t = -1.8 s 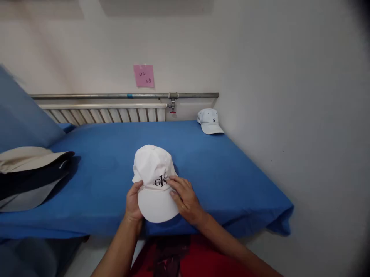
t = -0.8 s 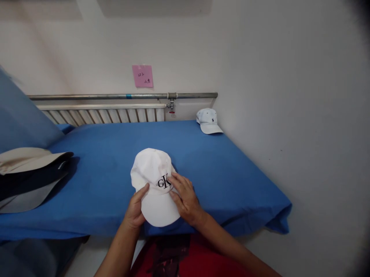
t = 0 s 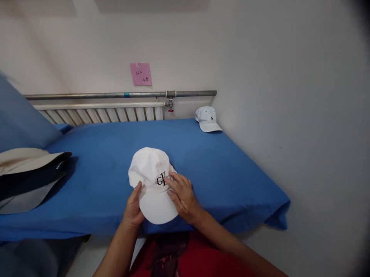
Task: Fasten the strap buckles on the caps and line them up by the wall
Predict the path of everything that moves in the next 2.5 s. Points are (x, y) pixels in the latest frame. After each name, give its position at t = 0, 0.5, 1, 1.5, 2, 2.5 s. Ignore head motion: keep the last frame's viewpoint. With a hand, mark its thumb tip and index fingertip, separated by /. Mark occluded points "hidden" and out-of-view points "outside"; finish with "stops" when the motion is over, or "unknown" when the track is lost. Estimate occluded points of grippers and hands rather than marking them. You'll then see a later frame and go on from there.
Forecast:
left hand: (144, 180)/(156, 174) (151, 185)/(154, 176) (149, 184)/(153, 176) stops

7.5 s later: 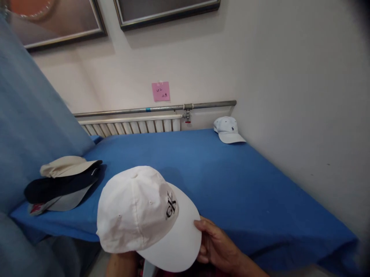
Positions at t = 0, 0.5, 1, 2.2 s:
white cap with black CK logo: (147, 218) (135, 232) (164, 188) (167, 187)
right hand: (193, 219)/(192, 228) (191, 235)/(183, 242) (197, 198)/(195, 203) (190, 201)/(188, 205)

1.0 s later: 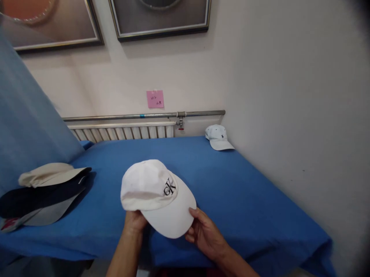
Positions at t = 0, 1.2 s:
right hand: (188, 206)/(186, 211) (182, 209)/(179, 213)

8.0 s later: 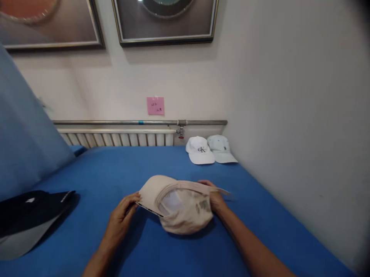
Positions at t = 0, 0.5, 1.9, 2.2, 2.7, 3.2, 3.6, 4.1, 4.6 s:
beige cap: (178, 204) (179, 205) (153, 264) (152, 258) (152, 253) (154, 254) stops
left hand: (137, 203)/(139, 199) (158, 216)/(156, 200) (138, 263)/(144, 247) (143, 253)/(145, 244) (144, 272)/(145, 260) (147, 266)/(149, 257) (144, 256)/(145, 242) (138, 258)/(136, 250) (143, 259)/(141, 253)
right hand: (200, 185)/(198, 184) (193, 196)/(188, 192) outside (174, 246)/(161, 231) (162, 257)/(155, 261) (158, 264)/(152, 260) (163, 250)/(165, 249) (153, 263)/(157, 255) (153, 265)/(156, 256)

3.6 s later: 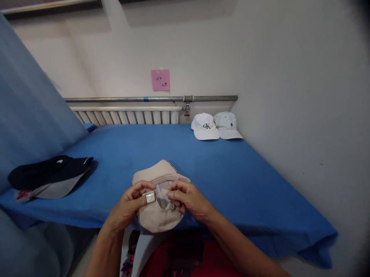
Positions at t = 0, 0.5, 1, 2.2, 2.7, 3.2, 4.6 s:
left hand: (152, 196)/(153, 189) (148, 197)/(146, 193) (152, 197)/(150, 195) (154, 195)/(153, 193) (153, 207)/(154, 195) (156, 202)/(154, 194) (157, 210)/(154, 201)
right hand: (167, 193)/(169, 193) (159, 198)/(162, 195) (159, 200)/(161, 196) (161, 198)/(164, 194) (160, 200)/(162, 197) (162, 197)/(161, 194) (166, 205)/(158, 198)

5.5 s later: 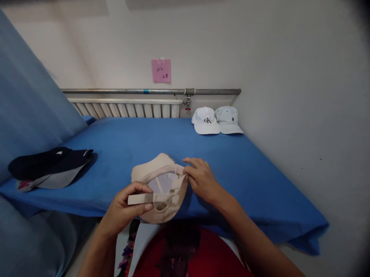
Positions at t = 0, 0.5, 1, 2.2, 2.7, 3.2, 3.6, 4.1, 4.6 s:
beige cap: (160, 189) (176, 192) (171, 193) (168, 191) (169, 189) (168, 190) (168, 190) (170, 190) (173, 190)
left hand: (151, 203)/(149, 194) (166, 198)/(166, 184) (179, 197)/(183, 182) (175, 193)/(179, 188) (178, 188)/(178, 179) (185, 188)/(181, 179) (184, 188)/(180, 179) (182, 187)/(176, 180) (177, 184)/(172, 178)
right hand: (190, 173)/(181, 175) (211, 183)/(202, 186) (181, 197)/(176, 199) (190, 196)/(190, 200) (189, 196)/(194, 202) (190, 194)/(191, 205) (187, 191)/(189, 200) (189, 187)/(187, 196) (196, 187)/(191, 177)

